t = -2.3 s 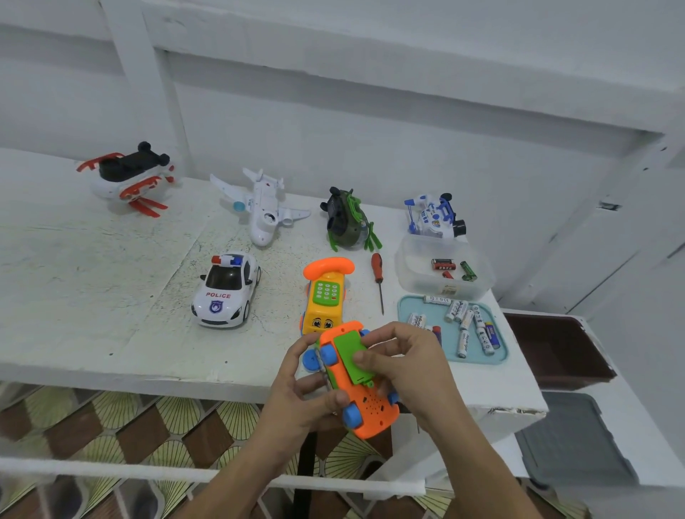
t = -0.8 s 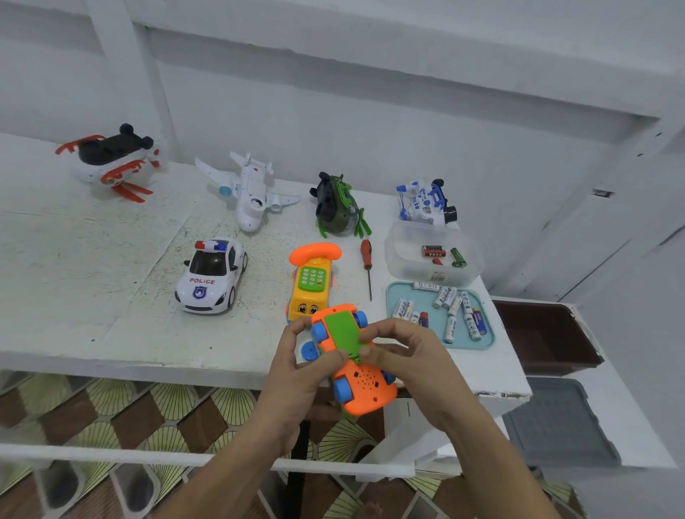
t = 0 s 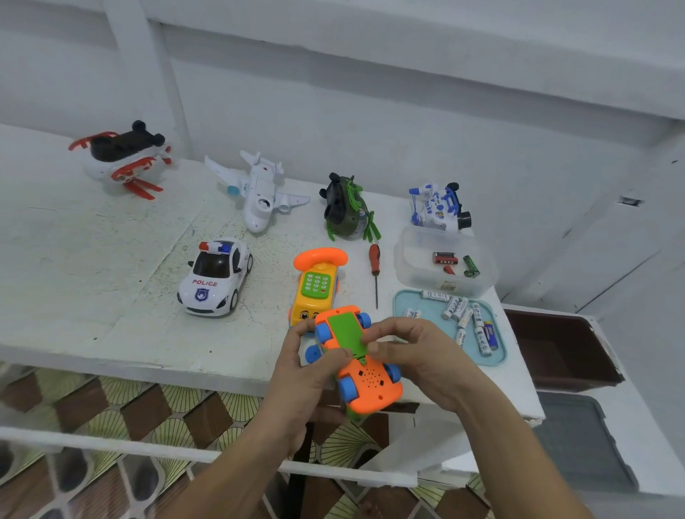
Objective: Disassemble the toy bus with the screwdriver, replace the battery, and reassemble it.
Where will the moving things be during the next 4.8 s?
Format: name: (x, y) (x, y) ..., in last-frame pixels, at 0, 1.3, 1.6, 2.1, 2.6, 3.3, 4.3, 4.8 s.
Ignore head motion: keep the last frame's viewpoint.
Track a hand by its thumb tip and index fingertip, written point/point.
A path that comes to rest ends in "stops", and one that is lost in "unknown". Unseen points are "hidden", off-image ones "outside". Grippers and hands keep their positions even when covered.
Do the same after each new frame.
green and orange toy bus: (355, 362) (361, 354) (360, 352) (358, 351) (360, 349) (360, 348) (356, 364) (357, 364)
red-handled screwdriver: (376, 269) (376, 269) (376, 269) (376, 269) (376, 269) (376, 269) (376, 262) (416, 293)
green battery cover: (348, 335) (353, 325) (353, 324) (352, 323) (354, 322) (353, 322) (351, 337) (352, 336)
left hand: (348, 350)/(328, 322) (355, 342)/(333, 318) (355, 341)/(331, 316) (352, 338)/(333, 317) (354, 338)/(332, 317) (356, 337)/(335, 318) (351, 355)/(331, 326) (351, 354)/(331, 324)
right hand: (367, 350)/(363, 341) (365, 342)/(369, 342) (369, 345)/(365, 344) (378, 345)/(364, 345) (380, 345)/(368, 341) (384, 335)/(371, 332) (381, 278)/(378, 272) (404, 303)/(401, 294)

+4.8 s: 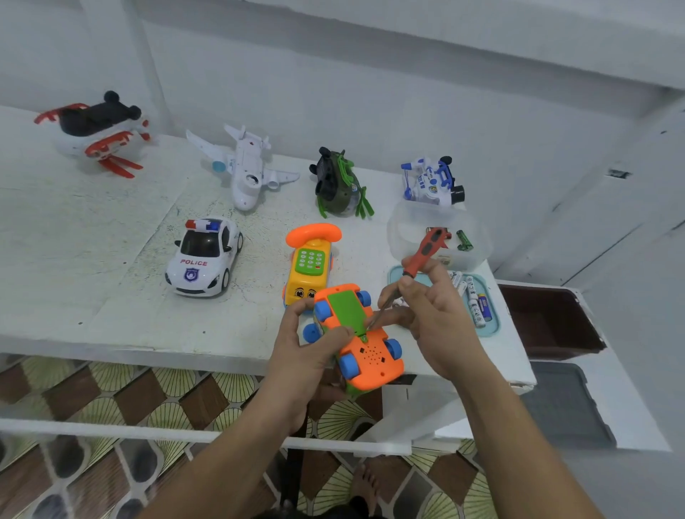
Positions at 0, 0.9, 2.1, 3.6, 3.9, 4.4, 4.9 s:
red-handled screwdriver: (414, 265) (406, 265) (399, 272) (406, 285) (406, 281) (405, 278) (407, 289)
right hand: (402, 276)/(398, 267) (390, 282)/(391, 269) (416, 251)/(410, 208) (404, 263)/(431, 235) (425, 259)/(422, 234) (424, 253)/(429, 240) (420, 249)/(420, 238)

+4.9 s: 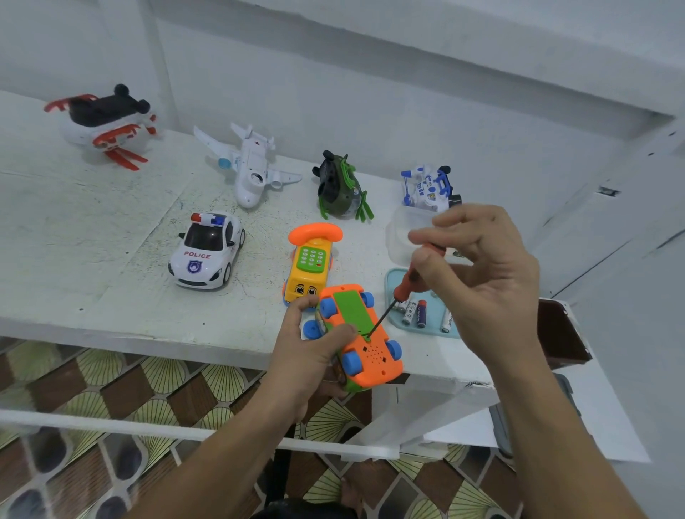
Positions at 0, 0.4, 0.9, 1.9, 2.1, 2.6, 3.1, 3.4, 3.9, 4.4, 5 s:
green and orange toy bus: (356, 336) (356, 335) (358, 337) (357, 336) (358, 337) (358, 339) (355, 328) (324, 265) (301, 229) (308, 214) (313, 199)
red-handled screwdriver: (408, 285) (405, 280) (407, 282) (402, 278) (409, 288) (418, 301) (445, 312) (432, 292) (381, 292) (371, 281) (367, 276)
green battery cover: (353, 311) (353, 310) (355, 311) (356, 312) (357, 313) (356, 314) (360, 302) (337, 243) (313, 215) (319, 207) (322, 198)
left hand: (353, 326)/(330, 298) (353, 325)/(330, 299) (354, 326)/(332, 300) (355, 326)/(333, 300) (357, 326)/(334, 300) (354, 328)/(334, 301) (362, 324)/(328, 276) (338, 273)/(304, 216) (307, 247)/(283, 185) (314, 235)/(294, 168) (316, 220)/(303, 153)
right hand: (421, 247)/(422, 237) (430, 250)/(421, 236) (406, 251)/(433, 246) (414, 257)/(428, 245) (395, 262)/(427, 245) (419, 281)/(413, 281) (459, 313)/(472, 319) (441, 292)/(448, 304) (388, 282)/(385, 313) (365, 283)/(381, 296) (365, 266)/(370, 286)

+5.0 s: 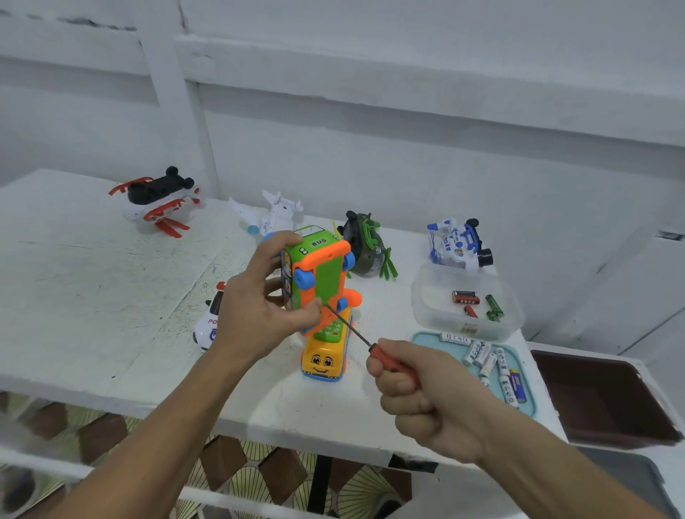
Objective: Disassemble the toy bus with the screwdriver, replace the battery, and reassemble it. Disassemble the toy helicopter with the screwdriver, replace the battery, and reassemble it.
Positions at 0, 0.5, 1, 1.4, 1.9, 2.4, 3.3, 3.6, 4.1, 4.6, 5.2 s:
green and orange toy bus: (318, 281) (313, 281) (296, 288) (289, 293) (287, 296) (275, 248) (140, 265) (125, 295) (114, 298) stops
red-handled screwdriver: (380, 354) (379, 346) (388, 355) (377, 360) (374, 364) stops
white and red toy helicopter: (157, 200) (157, 200) (157, 200) (157, 200) (157, 200) (157, 200) (157, 200) (157, 200) (157, 200) (156, 203) (154, 178)
green battery cover: (327, 279) (321, 276) (301, 278) (290, 279) (290, 278) (286, 223) hidden hidden hidden hidden hidden
left hand: (323, 300)/(306, 239) (319, 303)/(298, 242) (296, 304)/(272, 246) (288, 307)/(260, 258) (290, 304)/(255, 253) (234, 230)/(233, 190) (111, 248)/(117, 230) (103, 274)/(112, 257) (71, 259)/(98, 255) (120, 194)/(112, 179) (107, 157)/(110, 160)
right hand: (375, 346)/(378, 372) (370, 344)/(376, 364) (378, 338)/(358, 368) (378, 337)/(381, 353) (379, 324)/(388, 335) (249, 283)/(284, 234) (129, 253)/(141, 264) (119, 284)/(111, 300) (145, 277)/(143, 293) (153, 194)/(174, 204) (143, 170)/(154, 162)

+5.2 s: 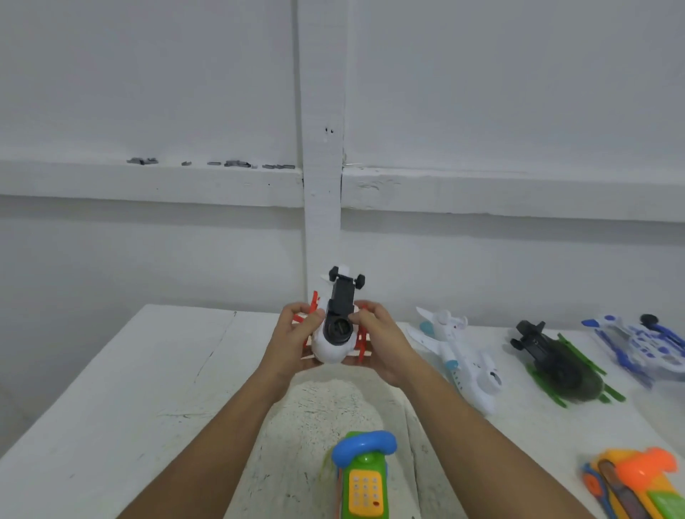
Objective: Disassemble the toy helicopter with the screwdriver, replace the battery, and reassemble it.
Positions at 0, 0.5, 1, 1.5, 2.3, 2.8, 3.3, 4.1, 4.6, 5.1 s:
white and red toy helicopter: (338, 319) (484, 351) (664, 419) outside outside outside outside outside outside outside
left hand: (321, 312)/(317, 313) (498, 352)/(478, 307) outside outside outside outside outside outside outside outside
right hand: (350, 318)/(350, 305) (519, 360)/(509, 318) outside outside outside outside outside outside outside outside

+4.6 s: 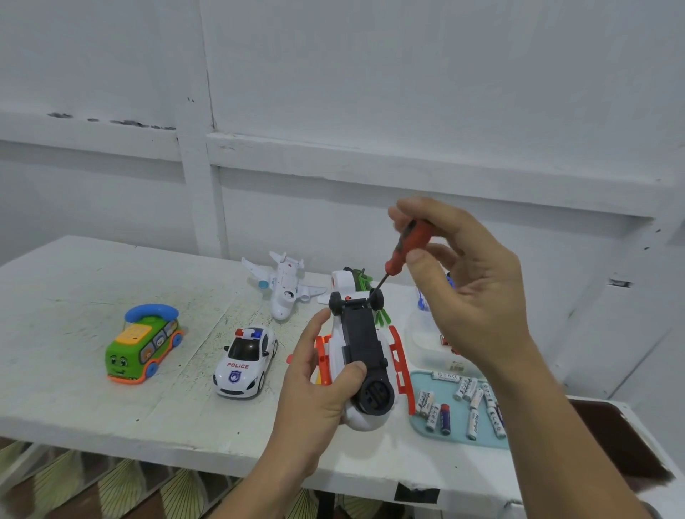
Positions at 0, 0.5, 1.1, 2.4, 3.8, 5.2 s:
red-handled screwdriver: (401, 254) (409, 257) (419, 251) (421, 250) (451, 247) (491, 214)
white and red toy helicopter: (361, 352) (369, 357) (375, 352) (381, 345) (383, 328) (426, 270)
left hand: (364, 355)/(336, 303) (368, 364)/(350, 319) (374, 360)/(358, 317) (380, 350)/(363, 311) (380, 333)/(366, 294) (419, 262)/(416, 241)
right hand: (407, 251)/(401, 205) (392, 262)/(402, 219) (422, 253)/(419, 202) (411, 262)/(407, 216) (425, 263)/(466, 217) (467, 223)/(510, 188)

